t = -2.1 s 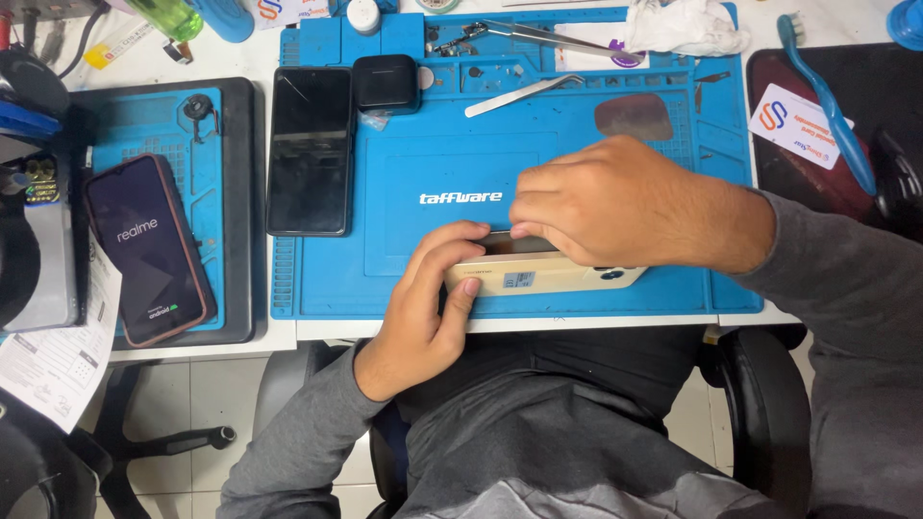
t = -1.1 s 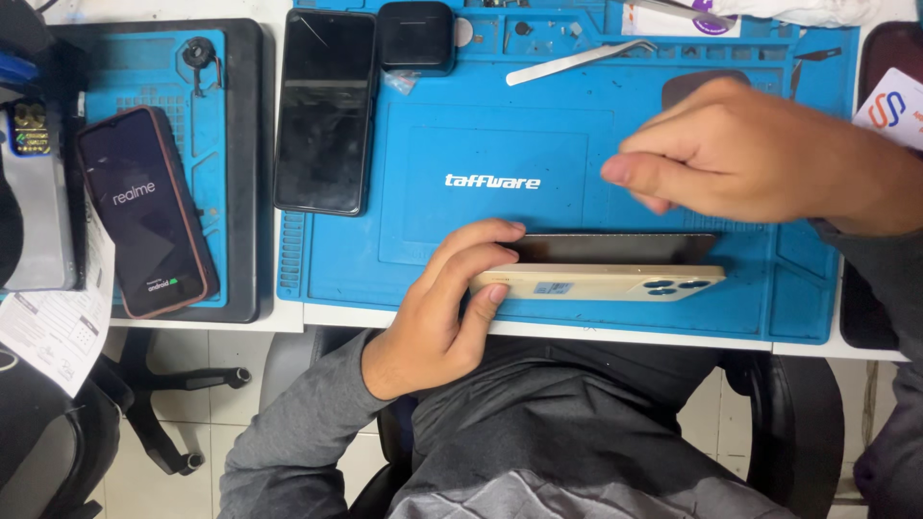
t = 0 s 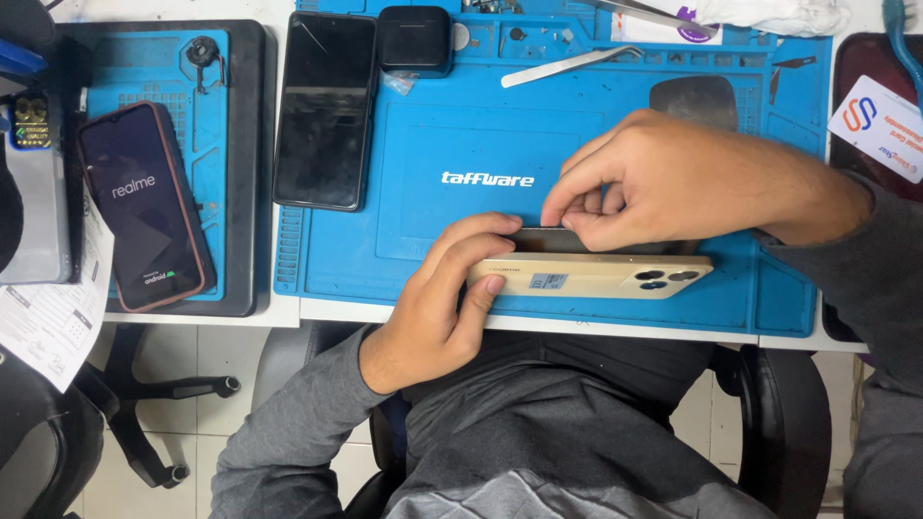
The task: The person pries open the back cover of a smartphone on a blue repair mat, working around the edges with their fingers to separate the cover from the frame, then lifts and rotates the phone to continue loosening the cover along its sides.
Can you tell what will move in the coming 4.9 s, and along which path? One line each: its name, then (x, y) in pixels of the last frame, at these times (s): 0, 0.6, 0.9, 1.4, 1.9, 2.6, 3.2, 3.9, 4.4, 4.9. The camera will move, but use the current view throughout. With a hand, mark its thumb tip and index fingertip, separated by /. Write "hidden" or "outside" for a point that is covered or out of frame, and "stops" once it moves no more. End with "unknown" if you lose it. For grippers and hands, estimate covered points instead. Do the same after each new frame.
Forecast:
left hand: (498, 275)/(508, 243) (498, 275)/(508, 243) (499, 275)/(510, 243) (495, 271)/(505, 242) (494, 276)/(504, 247) (494, 281)/(506, 253) (496, 284)/(509, 256) stops
right hand: (572, 229)/(549, 221) (568, 215)/(568, 209) (565, 223)/(553, 213) (568, 226)/(543, 216) (574, 234)/(545, 227) (574, 240)/(542, 235) (587, 245)/(542, 238) (578, 245)/(539, 239) (585, 240)/(542, 237) (594, 241)/(572, 230)

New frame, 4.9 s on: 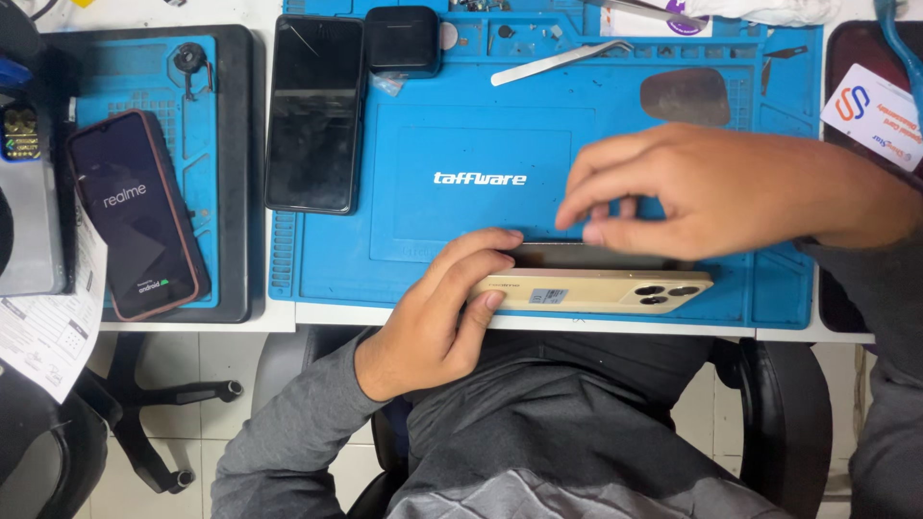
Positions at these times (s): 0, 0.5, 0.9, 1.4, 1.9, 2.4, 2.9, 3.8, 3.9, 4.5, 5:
gold smartphone with loosened back cover: (590, 283) (590, 283) (588, 282) (584, 278) (586, 274) (578, 268) (575, 267) (585, 275) stops
left hand: (498, 289)/(507, 259) (497, 288)/(507, 259) (494, 289)/(503, 260) (488, 285)/(497, 253) (492, 281)/(501, 249) (489, 272)/(499, 238) (487, 270)/(495, 241) (489, 281)/(499, 249) stops
right hand: (588, 237)/(566, 226) (601, 242)/(593, 230) (652, 217)/(651, 212) (598, 211)/(577, 202) (564, 231)/(557, 217) (547, 227)/(543, 217) (562, 230)/(532, 202) (623, 220)/(583, 206) (616, 222)/(586, 210) (588, 239)/(578, 225) (592, 225)/(588, 219)

